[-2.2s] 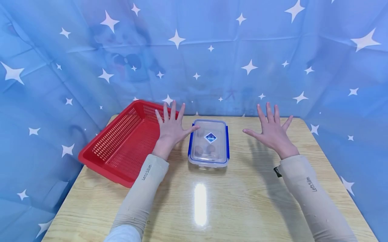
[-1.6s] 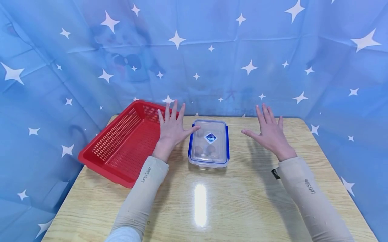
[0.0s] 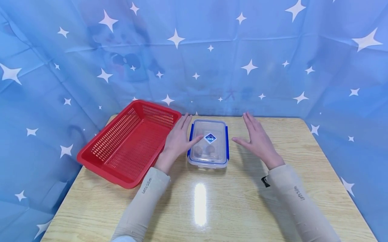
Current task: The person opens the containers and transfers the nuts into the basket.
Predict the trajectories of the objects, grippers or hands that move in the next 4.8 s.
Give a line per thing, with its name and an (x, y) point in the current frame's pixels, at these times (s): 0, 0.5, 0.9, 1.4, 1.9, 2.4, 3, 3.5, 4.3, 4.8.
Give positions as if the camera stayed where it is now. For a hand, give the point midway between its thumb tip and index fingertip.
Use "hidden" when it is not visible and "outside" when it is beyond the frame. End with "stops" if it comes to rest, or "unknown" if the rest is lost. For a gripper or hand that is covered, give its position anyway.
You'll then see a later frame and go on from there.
right hand: (244, 126) (240, 128) (238, 131) (235, 134) unknown

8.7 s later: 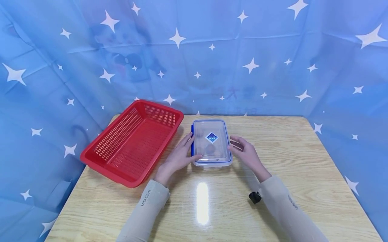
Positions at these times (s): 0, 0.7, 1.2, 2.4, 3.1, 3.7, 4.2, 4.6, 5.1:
right hand: (235, 142) (231, 146) (230, 149) (229, 152) stops

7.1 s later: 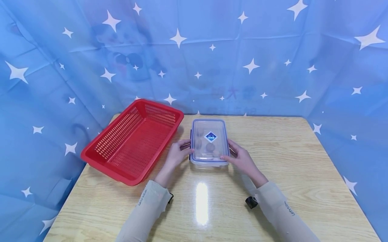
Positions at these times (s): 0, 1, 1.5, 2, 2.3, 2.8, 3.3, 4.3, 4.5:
clear plastic lid with blue seal: (210, 140) (210, 138) (212, 135) (213, 132) (212, 130) (212, 127) (213, 125) (215, 128) (213, 131)
left hand: (198, 145) (198, 143) (199, 141) (199, 138) (198, 136) (196, 133) (196, 131) (192, 128) (192, 129)
right hand: (229, 147) (230, 146) (232, 144) (234, 141) (235, 138) (235, 136) (239, 132) (247, 130) (246, 130)

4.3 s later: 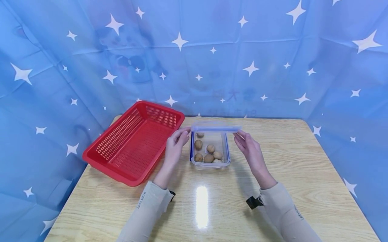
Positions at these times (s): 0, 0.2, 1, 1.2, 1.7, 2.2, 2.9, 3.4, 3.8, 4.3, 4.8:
clear plastic lid with blue seal: (215, 129) (214, 132) (214, 133) (216, 134) (220, 135) (225, 136) (238, 138) (250, 140) (260, 145) (266, 154) (266, 159)
left hand: (193, 130) (193, 130) (197, 132) (198, 133) (203, 135) (209, 137) (223, 140) (237, 142) (250, 147) (258, 157) (259, 160)
right hand: (247, 131) (246, 131) (243, 135) (244, 136) (248, 137) (253, 139) (265, 142) (277, 144) (288, 148) (293, 156) (291, 161)

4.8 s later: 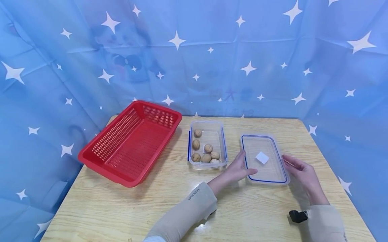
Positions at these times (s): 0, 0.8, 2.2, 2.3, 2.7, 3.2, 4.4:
left hand: (256, 160) (257, 162) (229, 140) (225, 139) (216, 139) (216, 142) (222, 148)
right hand: (288, 160) (287, 161) (260, 143) (258, 142) (248, 141) (232, 146) (227, 150)

